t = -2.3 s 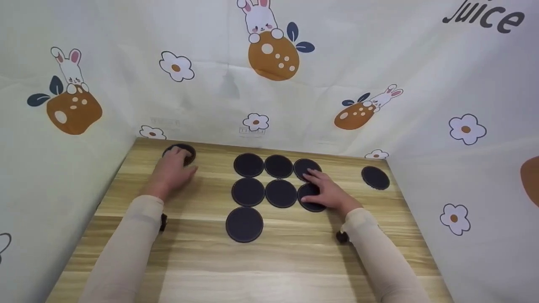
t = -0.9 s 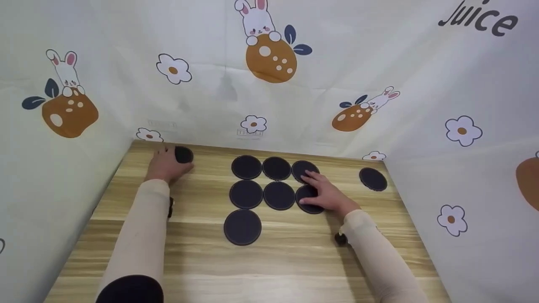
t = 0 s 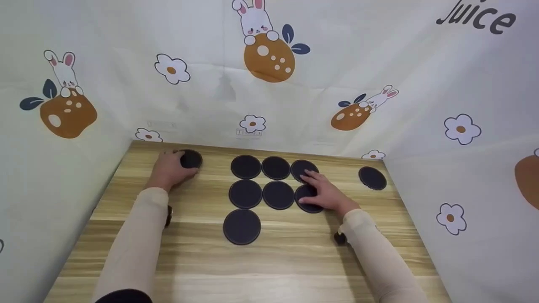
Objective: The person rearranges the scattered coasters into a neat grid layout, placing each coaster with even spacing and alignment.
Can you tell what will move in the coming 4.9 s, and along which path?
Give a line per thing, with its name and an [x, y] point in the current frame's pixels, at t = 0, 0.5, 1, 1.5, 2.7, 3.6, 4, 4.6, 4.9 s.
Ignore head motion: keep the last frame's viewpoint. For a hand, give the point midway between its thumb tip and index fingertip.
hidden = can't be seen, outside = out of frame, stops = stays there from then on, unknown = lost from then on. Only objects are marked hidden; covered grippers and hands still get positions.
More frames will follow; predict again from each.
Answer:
round black coaster: [188, 160] [206, 164] [226, 171] [245, 181] [276, 212] [281, 226] stops
left hand: [187, 163] [205, 168] [225, 175] [244, 186] [276, 217] [281, 231] stops

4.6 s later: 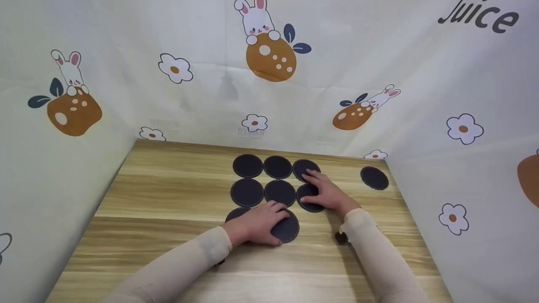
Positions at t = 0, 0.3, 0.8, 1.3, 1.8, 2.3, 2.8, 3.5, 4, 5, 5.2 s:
left hand: [283, 231] [283, 231] [281, 228] [269, 216] [259, 206] [248, 205] [247, 212] stops
right hand: [298, 190] [299, 190] [299, 190] [299, 190] [306, 191] [316, 204] [318, 207] [318, 207] [327, 196] [368, 173] [367, 172]

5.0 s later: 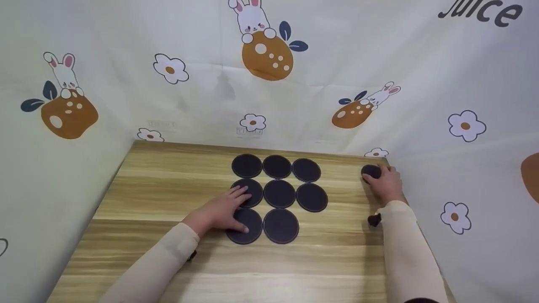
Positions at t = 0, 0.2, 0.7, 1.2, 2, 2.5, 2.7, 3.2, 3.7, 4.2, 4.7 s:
round black coaster: [374, 175] [373, 175] [372, 174] [368, 177] [352, 185] [336, 198] [332, 203] [325, 211] [322, 215] [318, 223] [316, 229]
right hand: [368, 172] [368, 171] [366, 174] [362, 177] [345, 186] [329, 200] [324, 205] [316, 213] [312, 218] [308, 226] [305, 232]

